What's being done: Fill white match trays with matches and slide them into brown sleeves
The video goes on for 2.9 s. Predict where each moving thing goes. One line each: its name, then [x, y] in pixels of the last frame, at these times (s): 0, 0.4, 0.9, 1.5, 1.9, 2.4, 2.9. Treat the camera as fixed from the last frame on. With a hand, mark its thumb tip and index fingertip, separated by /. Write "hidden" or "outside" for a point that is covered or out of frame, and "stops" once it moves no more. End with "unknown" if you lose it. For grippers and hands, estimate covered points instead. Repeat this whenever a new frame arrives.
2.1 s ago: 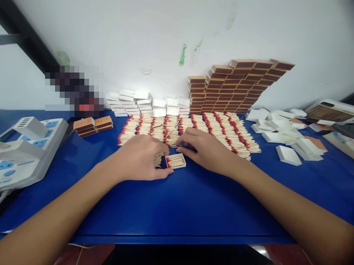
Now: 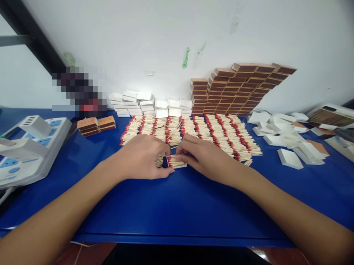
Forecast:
red-tipped wooden match: [174, 147] [174, 147] [176, 147] [176, 147] [174, 157] hidden hidden
right hand: [179, 156]/[181, 159] [176, 162]/[180, 165] [180, 146]/[179, 149] [182, 145]/[184, 150] [179, 159]/[183, 162] [179, 146]/[180, 149] [182, 148]/[185, 151]

